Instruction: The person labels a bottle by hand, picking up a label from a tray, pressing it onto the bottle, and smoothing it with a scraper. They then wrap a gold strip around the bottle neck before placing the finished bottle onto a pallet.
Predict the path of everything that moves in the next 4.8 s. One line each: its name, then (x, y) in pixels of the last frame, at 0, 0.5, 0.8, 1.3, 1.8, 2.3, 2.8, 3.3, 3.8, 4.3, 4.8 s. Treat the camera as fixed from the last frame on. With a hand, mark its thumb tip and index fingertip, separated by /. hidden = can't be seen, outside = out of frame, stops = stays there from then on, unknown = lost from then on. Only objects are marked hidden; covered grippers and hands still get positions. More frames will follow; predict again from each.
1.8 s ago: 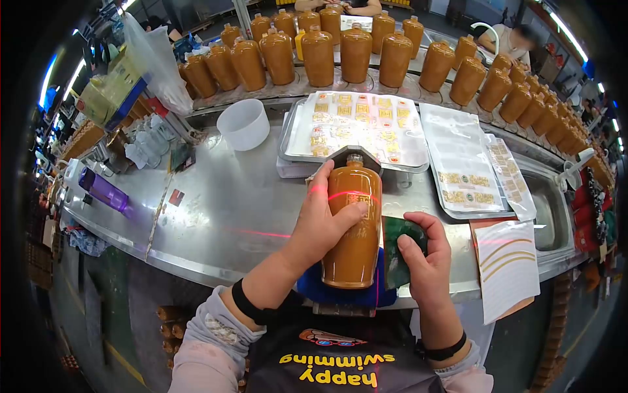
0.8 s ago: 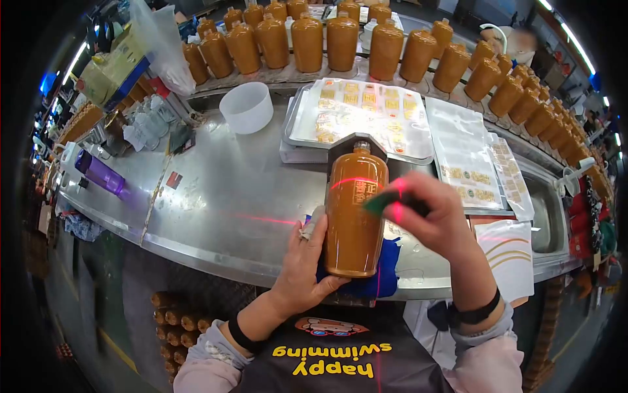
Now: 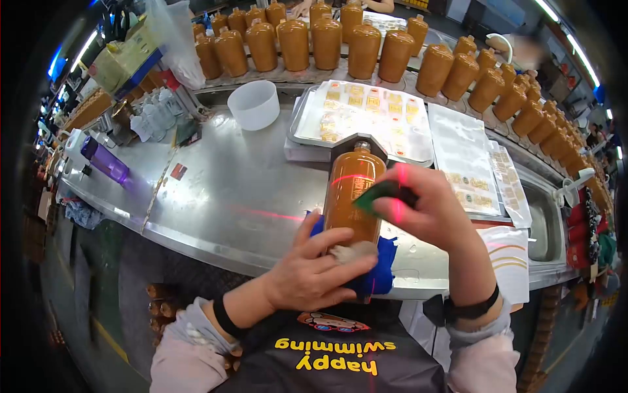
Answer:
brown ceramic bottle: (353, 206) (354, 209) (355, 209) (356, 206) (271, 218) (152, 316) (209, 324) (219, 322) hidden hidden hidden
brown ceramic bottle: hidden hidden hidden hidden hidden hidden (496, 77) (490, 110) (345, 225) (339, 214) (346, 210)
green scraper: (381, 197) (399, 151) (407, 173) hidden hidden hidden hidden hidden hidden (385, 204) hidden
left hand: (350, 296)/(370, 259) (345, 270)/(327, 216) (342, 273)/(327, 213) (352, 144)/(364, 153) (272, 233)/(256, 212) (142, 313)/(137, 315) (206, 320)/(202, 323) (218, 321)/(213, 322) (263, 299)/(254, 253) (329, 274)/(311, 209) (337, 273)/(315, 208)
right hand: (380, 206)/(379, 192) (394, 155)/(399, 145) (394, 178)/(397, 166) (444, 74)/(440, 66) (389, 33)/(399, 26) (473, 28)/(471, 9) (506, 58)/(510, 55) (522, 67)/(516, 73) (392, 142)/(377, 142) (381, 142)/(359, 156) (379, 218)/(376, 195)

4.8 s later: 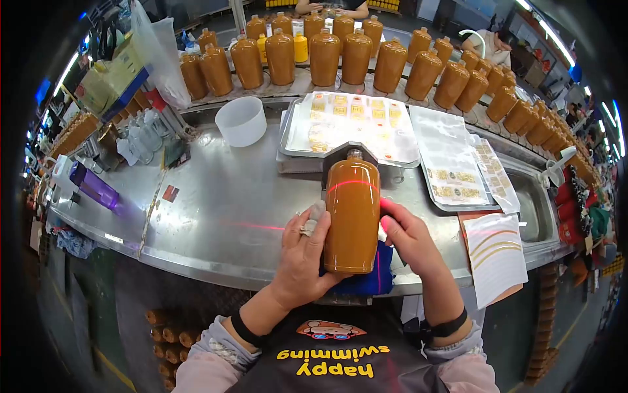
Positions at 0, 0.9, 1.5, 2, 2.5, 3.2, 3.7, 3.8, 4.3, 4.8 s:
gold character label with red emblem: (395, 114) (395, 114) (395, 114) (396, 114) (400, 108) (463, 156) (462, 136) (450, 136) (397, 181) (349, 187)
left hand: (348, 274)/(326, 213) (351, 271)/(323, 211) (348, 271)/(322, 209) (349, 269)/(323, 207) (349, 267)/(323, 208) (345, 270)/(319, 214) (348, 257)/(321, 196) (349, 264)/(322, 202) (350, 269)/(318, 201) (350, 205)/(325, 172)
right hand: (382, 219)/(376, 200) (400, 107)/(407, 107) (409, 100)/(414, 99) (393, 107)/(403, 111) (407, 97)/(411, 97) (468, 155)/(472, 157) (471, 130)/(475, 129) (462, 130)/(467, 128) (421, 184)/(428, 179) (361, 170)/(369, 166)

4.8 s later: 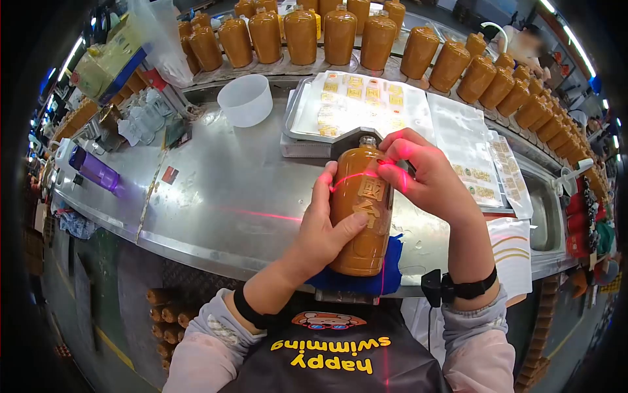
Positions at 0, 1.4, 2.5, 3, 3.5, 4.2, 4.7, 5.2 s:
green scraper: hidden (401, 166) (401, 165) (401, 205) (398, 208) stops
left hand: (366, 213)/(340, 166) (365, 211)/(336, 164) (360, 206)/(337, 165) (358, 207)/(335, 167) (362, 185)/(339, 153) (368, 177)/(343, 149) (372, 175)/(343, 142) (373, 173)/(346, 146)
right hand: (382, 171)/(392, 167) (378, 167)/(388, 164) (378, 165)/(387, 162) (382, 210)/(392, 173) (370, 214)/(392, 171) (371, 215)/(392, 172) (371, 215)/(392, 172) (365, 218)/(394, 171)

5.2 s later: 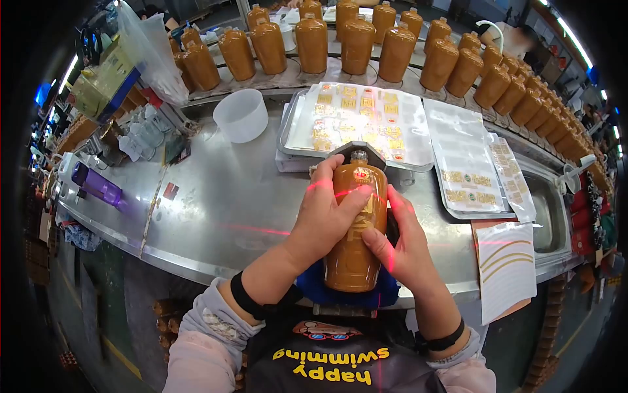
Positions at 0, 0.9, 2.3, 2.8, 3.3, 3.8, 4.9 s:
left hand: (366, 191)/(340, 161) (364, 234)/(329, 171) (347, 225)/(330, 176) (356, 178)/(343, 164) (358, 175)/(342, 163) (358, 177)/(345, 163) (358, 214)/(335, 166)
right hand: (360, 236)/(390, 186) (362, 237)/(388, 185) (376, 226)/(387, 189) (365, 233)/(387, 187) stops

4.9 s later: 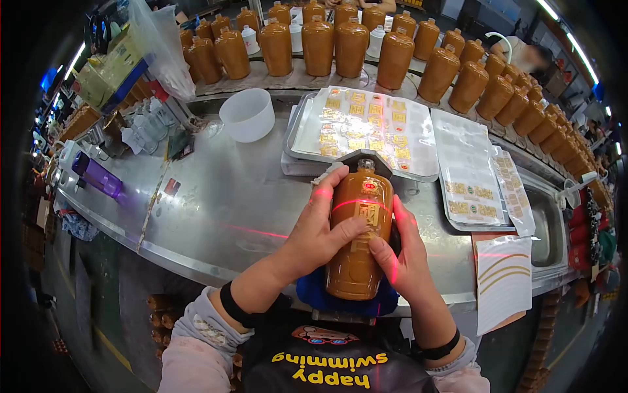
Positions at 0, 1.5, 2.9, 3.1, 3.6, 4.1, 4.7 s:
green scraper: hidden hidden (422, 218) (393, 191) (414, 189) (353, 262) (354, 247)
left hand: (363, 222)/(342, 173) (365, 172)/(370, 153) (358, 240)/(377, 207) (359, 242)/(379, 208) (358, 211)/(377, 178) (330, 183)/(331, 150) (344, 264)/(330, 202)

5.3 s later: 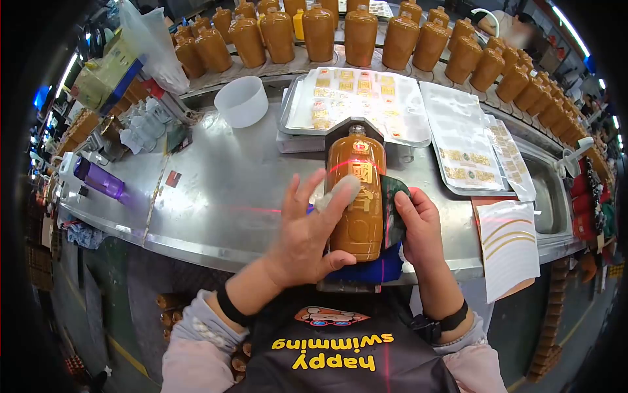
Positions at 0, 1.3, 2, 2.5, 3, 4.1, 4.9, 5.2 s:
brown ceramic bottle: (356, 196) (364, 186) (343, 156) hidden hidden (355, 181) stops
gold character label with red emblem: (361, 178) (359, 171) hidden hidden hidden (357, 162) stops
long gold label strip: (465, 157) (459, 146) hidden hidden hidden (451, 180) (447, 185) (444, 187)
left hand: (359, 261)/(350, 185) (356, 243)/(358, 201) (360, 223)/(369, 186) unknown
right hand: (398, 194)/(392, 191) (480, 141)/(470, 134) (480, 87)/(484, 86) unknown

